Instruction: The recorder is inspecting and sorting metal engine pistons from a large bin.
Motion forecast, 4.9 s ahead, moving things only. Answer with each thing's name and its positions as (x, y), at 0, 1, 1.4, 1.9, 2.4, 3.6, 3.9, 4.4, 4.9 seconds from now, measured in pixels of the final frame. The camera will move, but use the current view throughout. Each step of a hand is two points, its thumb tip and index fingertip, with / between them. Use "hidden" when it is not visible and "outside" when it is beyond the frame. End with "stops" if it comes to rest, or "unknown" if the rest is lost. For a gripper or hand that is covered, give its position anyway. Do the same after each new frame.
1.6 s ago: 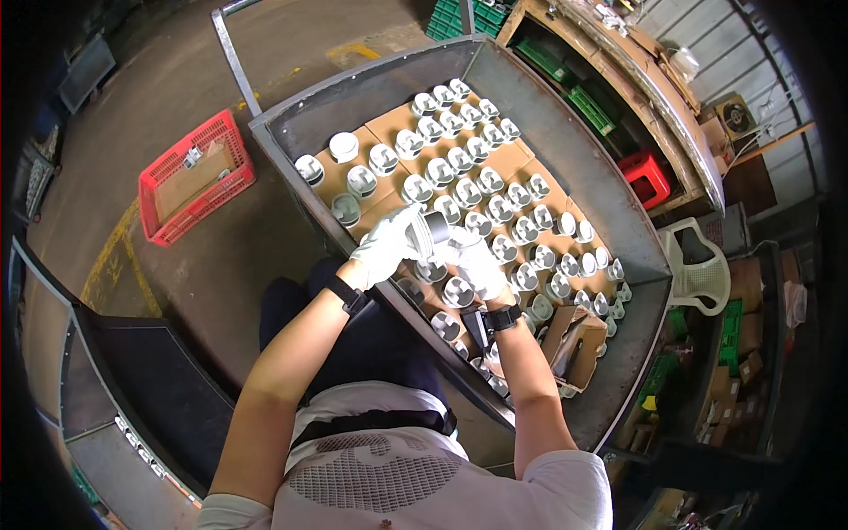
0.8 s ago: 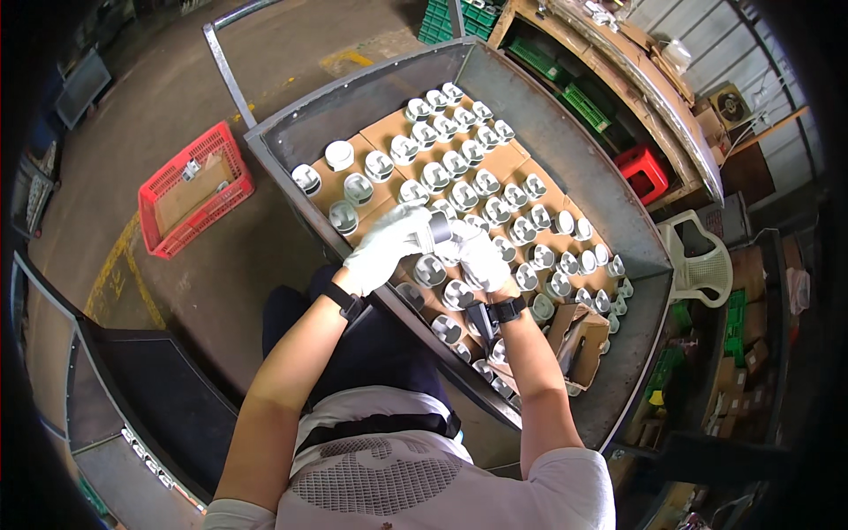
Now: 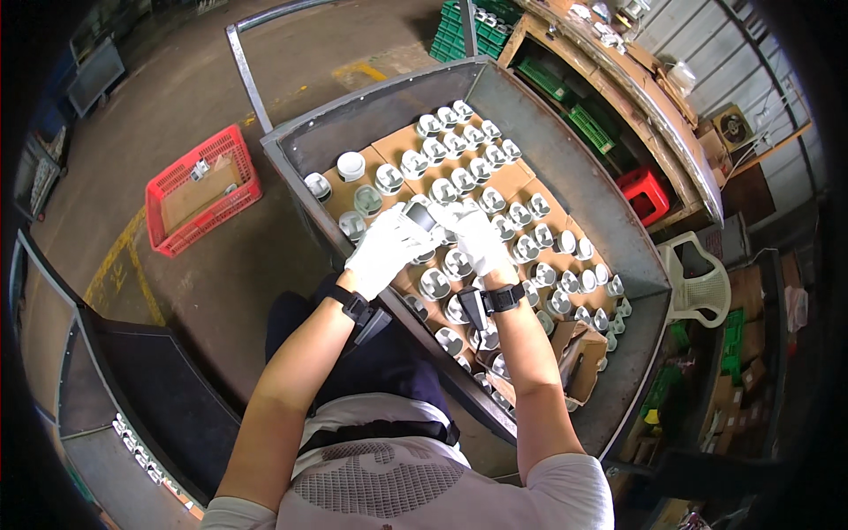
silver piston with dark skirt: (421, 219) (415, 217) (415, 216) (422, 216) (476, 210) (421, 237) (430, 244) (428, 250) (409, 260)
left hand: (423, 247)/(429, 238) (413, 244)/(425, 232) (408, 245)/(424, 234) (413, 246)/(431, 237) (419, 254)/(431, 249) (425, 238)/(427, 213) (429, 243)/(433, 216) (424, 240)/(434, 221) (416, 261)/(417, 262)
right hand: (438, 219)/(433, 214) (435, 215)/(427, 204) (444, 221)/(433, 204) (450, 223)/(442, 215) (486, 216)/(481, 209) (437, 241)/(431, 236) (444, 248)/(438, 243) (443, 255)/(439, 244) (437, 283)/(436, 257)

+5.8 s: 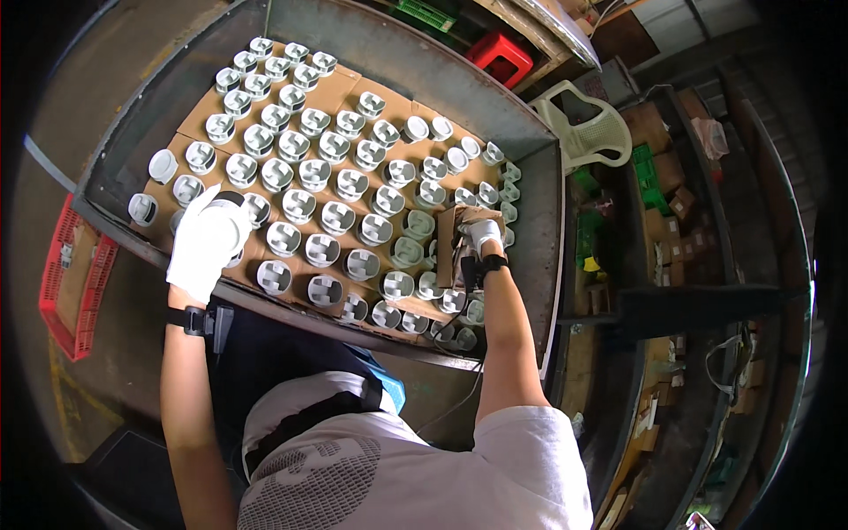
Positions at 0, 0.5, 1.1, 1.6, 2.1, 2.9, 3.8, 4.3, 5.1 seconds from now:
silver piston with dark skirt: (225, 220) (238, 214) (247, 209) (244, 208) (228, 217) (206, 390) (174, 398) (155, 400) (127, 316)
black marker pen: hidden hidden hidden hidden hidden (255, 197) (212, 211) (309, 100) (224, 303)
left hand: (237, 215)/(241, 206) (241, 213)/(238, 188) (240, 200)/(248, 184) (252, 211)/(248, 206) (263, 209)/(268, 203) (249, 269)/(272, 296) (225, 298)/(239, 266) (161, 294)/(179, 295) (109, 262)/(124, 276)
right hand: (475, 227)/(478, 231) (486, 224)/(480, 225) (498, 235)/(505, 235) (501, 260)/(509, 259) (532, 233)/(539, 237) (246, 215)/(230, 207) (184, 187)/(182, 196) (300, 68)/(283, 80) (191, 312)/(193, 298)

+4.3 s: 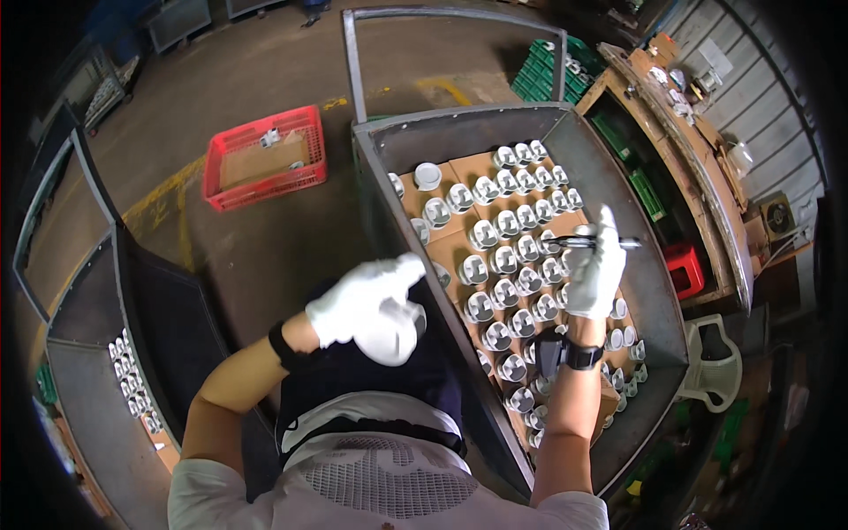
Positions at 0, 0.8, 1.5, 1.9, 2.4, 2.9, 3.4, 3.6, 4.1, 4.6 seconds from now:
silver piston with dark skirt: (391, 331) (390, 256) (402, 258) (369, 247) (270, 235) (251, 204) (234, 173) stops
black marker pen: (592, 242) (484, 318) (459, 308) (485, 297) (558, 301) (568, 292) (503, 293) (507, 317) (493, 340) (478, 373)
left hand: (414, 268)/(420, 279) (366, 200)/(372, 221) (376, 204)/(383, 229) (345, 204)/(352, 220) (256, 211)/(259, 210) (271, 166)/(275, 166) (432, 289)/(437, 285) (452, 320)/(451, 316) (451, 353)/(451, 356) (465, 359)/(472, 352)
right hand: (601, 221)/(584, 217) (455, 304)/(455, 296) (430, 294)/(434, 286) (466, 286)/(461, 282) (550, 288)/(553, 285) (564, 276)/(572, 265) (495, 284)/(486, 275) (501, 311)/(494, 300) (482, 332)/(472, 335) (471, 382)/(495, 385)

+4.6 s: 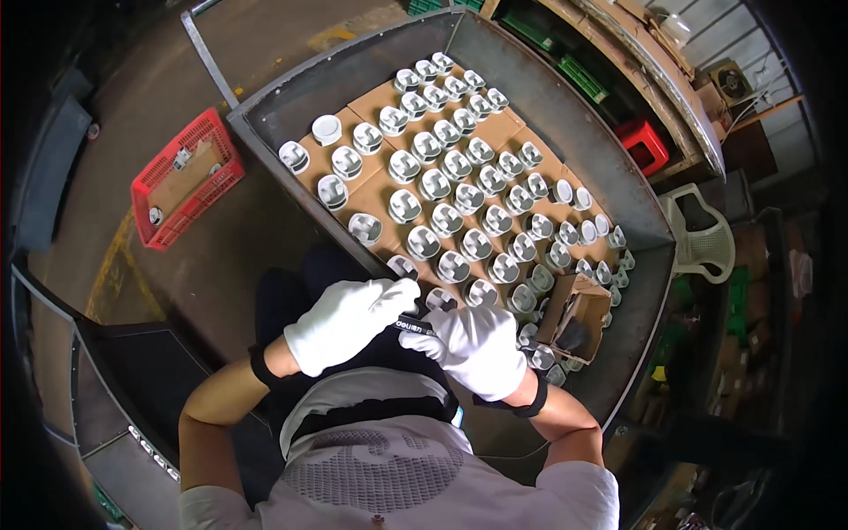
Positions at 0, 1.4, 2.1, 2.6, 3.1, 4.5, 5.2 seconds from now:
silver piston with dark skirt: (364, 228) (365, 227) (371, 158) (359, 182) (354, 188) (359, 173) (358, 181)
left hand: (397, 318)/(405, 306) (335, 173)/(335, 155) (361, 164)/(360, 136) (362, 167)/(376, 147) (371, 192)/(374, 152) (388, 182)/(386, 158) (346, 152)/(377, 144)
right hand: (413, 340)/(445, 334) (374, 237)/(374, 237) (387, 199)/(392, 180) (436, 269)/(435, 247) (426, 301)/(428, 284) (423, 303)/(426, 290) (420, 308)/(426, 292)

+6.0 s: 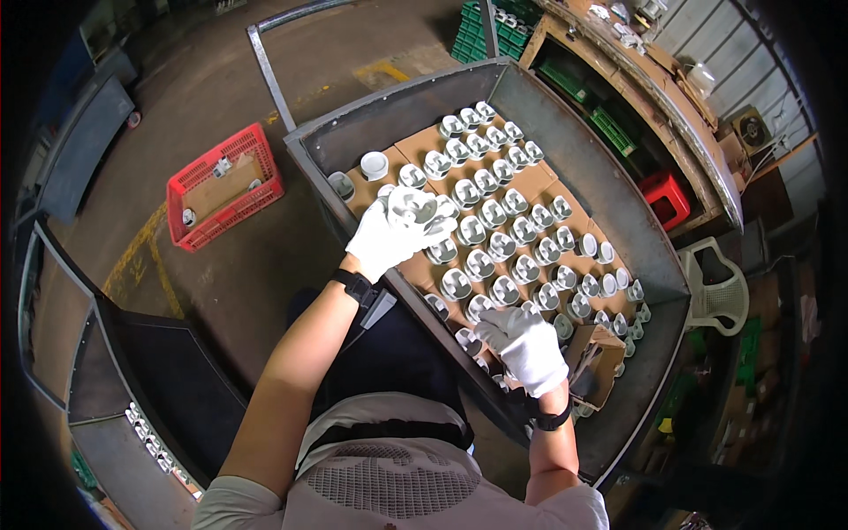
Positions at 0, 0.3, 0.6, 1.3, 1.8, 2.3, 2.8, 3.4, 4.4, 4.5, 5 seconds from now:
silver piston with dark skirt: (412, 209) (410, 216) (419, 227) (463, 238) (425, 221) (425, 222) (449, 239) (440, 244) (455, 237) (449, 239) (446, 248)
left hand: (435, 227)/(449, 205) (442, 237)/(447, 212) (442, 258)/(439, 228) (467, 265)/(473, 234) (431, 250)/(437, 200) (428, 225)/(435, 200) (457, 241)/(468, 221) (436, 243)/(437, 227) (463, 260)/(462, 235) (459, 261)/(464, 234) (449, 274)/(454, 226)
right hand: (486, 331)/(488, 319) (460, 295)/(462, 278) (451, 251)/(447, 233) (486, 281)/(484, 256) (491, 322)/(489, 306) (463, 297)/(461, 285) (469, 302)/(468, 292) (462, 291)/(462, 278) (468, 257)/(462, 237) (465, 260)/(458, 239) (453, 275)/(453, 256)

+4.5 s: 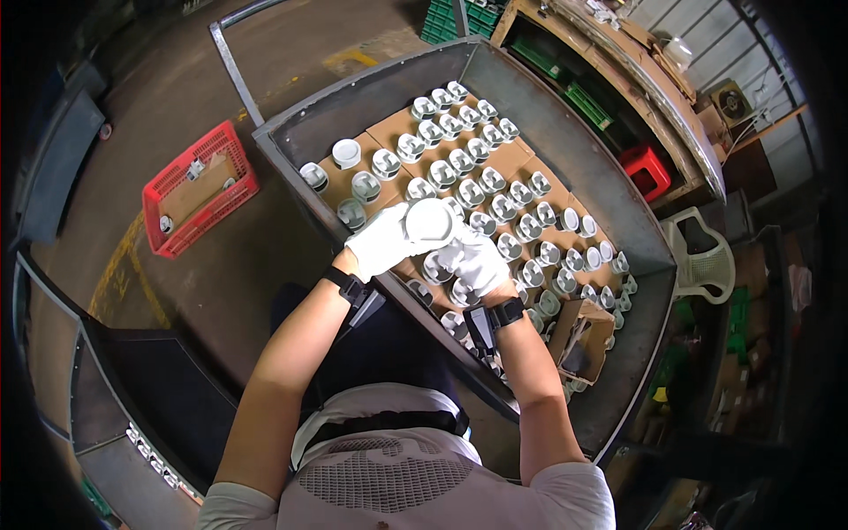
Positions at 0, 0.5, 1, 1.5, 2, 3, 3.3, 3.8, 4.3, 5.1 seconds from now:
silver piston with dark skirt: (429, 223) (426, 232) (414, 244) (392, 236) (412, 235) (407, 228) (412, 230) (407, 238) (412, 221) (409, 226)
small dark-handled hand tool: hidden hidden hidden hidden hidden hidden hidden (467, 236) (429, 229) (456, 232)
left hand: (441, 245)/(444, 217) (432, 259)/(433, 209) (417, 248)/(422, 209) (397, 215)/(407, 212) (412, 220)/(419, 206) (398, 197)/(411, 198) (414, 228)/(408, 197) (404, 226)/(410, 196) (421, 219)/(432, 200) (420, 236)/(419, 195)
right hand: (447, 243)/(438, 223) (436, 260)/(435, 240) (586, 286)/(582, 281) (580, 325)/(584, 329) (582, 332)/(584, 330) (587, 333)/(585, 334) (609, 332)/(608, 340) (444, 266)/(450, 240) (423, 240)/(434, 216) (441, 240)/(445, 228)

